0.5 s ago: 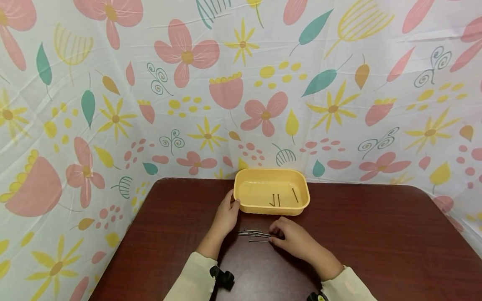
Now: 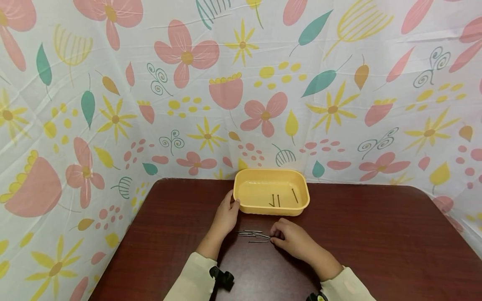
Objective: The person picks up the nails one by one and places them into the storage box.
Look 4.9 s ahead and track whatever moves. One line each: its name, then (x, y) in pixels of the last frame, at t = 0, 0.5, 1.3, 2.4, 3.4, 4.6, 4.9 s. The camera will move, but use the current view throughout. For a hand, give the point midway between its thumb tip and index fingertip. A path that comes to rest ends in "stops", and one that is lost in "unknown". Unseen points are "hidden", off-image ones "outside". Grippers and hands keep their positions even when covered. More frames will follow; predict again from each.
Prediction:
thin metal nail: (264, 237) (264, 236) (263, 238) (264, 230) (274, 200) (280, 192) (275, 197)
right hand: (280, 239) (281, 239) (281, 239) (281, 231) (291, 206) (296, 197) (292, 192)

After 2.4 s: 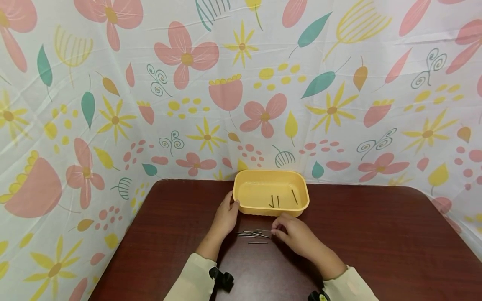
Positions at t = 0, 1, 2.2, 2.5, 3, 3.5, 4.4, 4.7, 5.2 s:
thin metal nail: (264, 231) (274, 201) (280, 193) (274, 198) (265, 207) stops
right hand: (281, 232) (290, 206) (295, 197) (292, 193) (290, 195) (284, 198) (267, 221) (266, 227) (267, 233)

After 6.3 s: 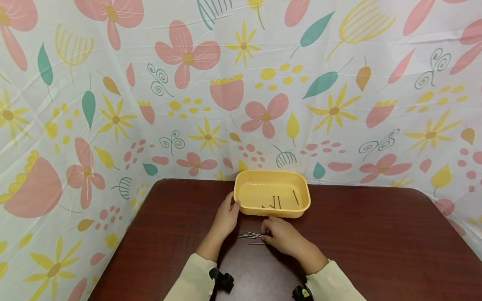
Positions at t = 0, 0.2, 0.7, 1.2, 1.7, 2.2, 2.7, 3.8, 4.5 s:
thin metal nail: (255, 234) (255, 234) (255, 234) (254, 234) (254, 232) (254, 228) (255, 220) (270, 198) (277, 194)
right hand: (271, 237) (271, 238) (272, 238) (271, 235) (270, 231) (269, 227) (272, 222) (286, 203) (293, 199)

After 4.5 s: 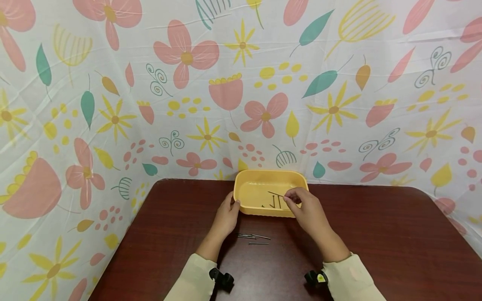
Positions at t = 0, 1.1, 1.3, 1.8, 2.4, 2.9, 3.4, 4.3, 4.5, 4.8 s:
right hand: (293, 199) (291, 192) (290, 193) (282, 200) (270, 218) (267, 226) (266, 234) (269, 238) stops

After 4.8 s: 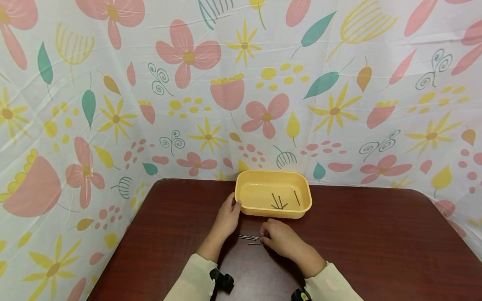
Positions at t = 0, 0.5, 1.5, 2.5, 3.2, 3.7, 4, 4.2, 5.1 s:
thin metal nail: (255, 237) (255, 237) (255, 226) (274, 206) (282, 199) (283, 199) (273, 203) (267, 205) (267, 205)
right hand: (270, 240) (270, 239) (269, 229) (286, 210) (294, 204) (296, 203) (295, 198) (295, 193) (291, 197)

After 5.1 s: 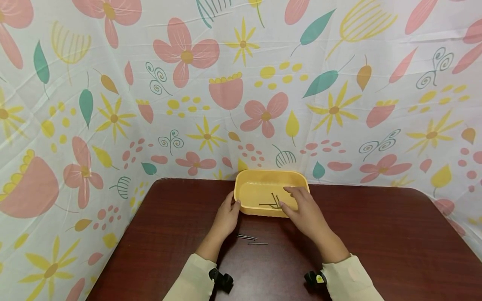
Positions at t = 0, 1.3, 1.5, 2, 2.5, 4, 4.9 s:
thin metal nail: (247, 236) (247, 236) (247, 236) (247, 236) (247, 236) (246, 235) (255, 218)
right hand: (290, 197) (267, 217) (263, 223) (259, 236) (258, 241) (262, 238) (271, 223)

